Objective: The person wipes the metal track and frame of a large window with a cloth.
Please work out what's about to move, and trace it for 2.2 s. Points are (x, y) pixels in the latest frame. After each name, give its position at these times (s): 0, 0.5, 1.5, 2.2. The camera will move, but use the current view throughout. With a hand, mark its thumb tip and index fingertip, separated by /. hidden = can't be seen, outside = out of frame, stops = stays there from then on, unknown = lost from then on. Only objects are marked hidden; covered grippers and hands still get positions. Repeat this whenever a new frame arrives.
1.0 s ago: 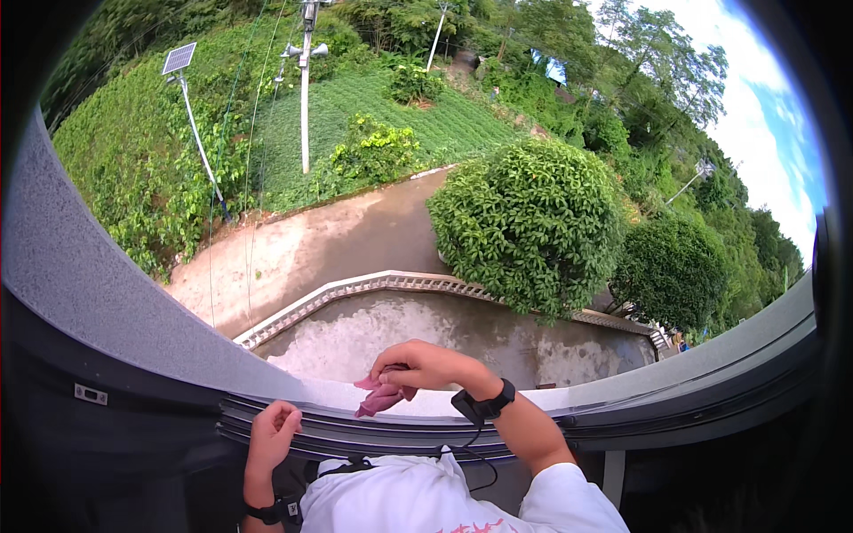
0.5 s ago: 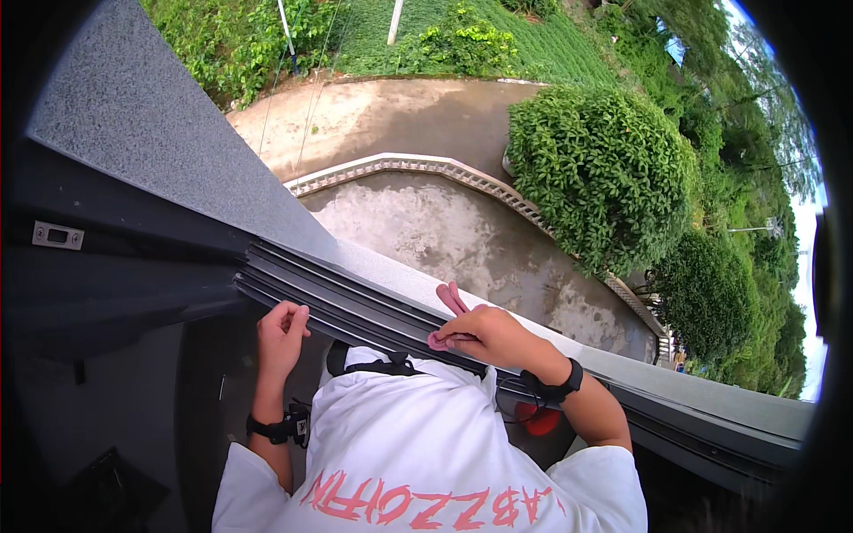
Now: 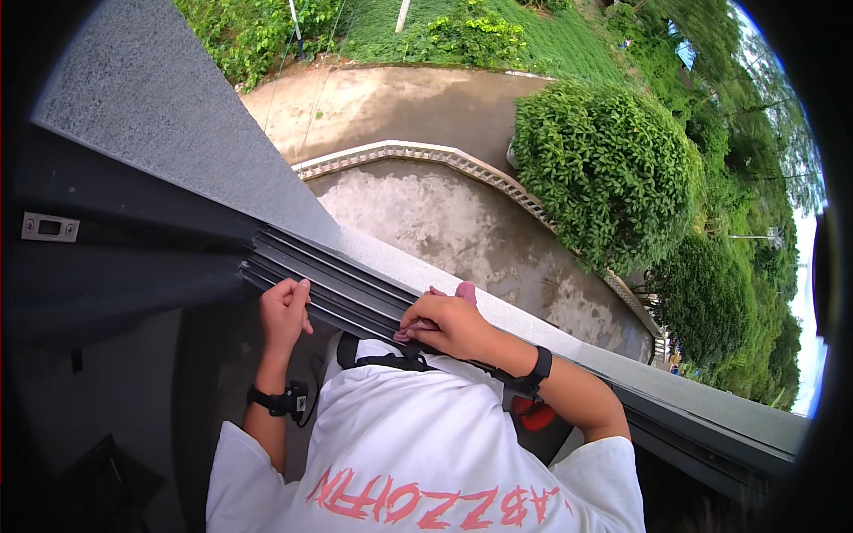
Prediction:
pink cloth: (446, 304) (405, 284) (389, 268) (331, 240)
left hand: (305, 281)/(306, 301) (309, 278)/(309, 301) (315, 277)/(317, 300) (306, 301)/(307, 318)
right hand: (417, 336)/(411, 328) (390, 328)/(396, 323) (364, 307)/(353, 299) (316, 282)/(315, 278)

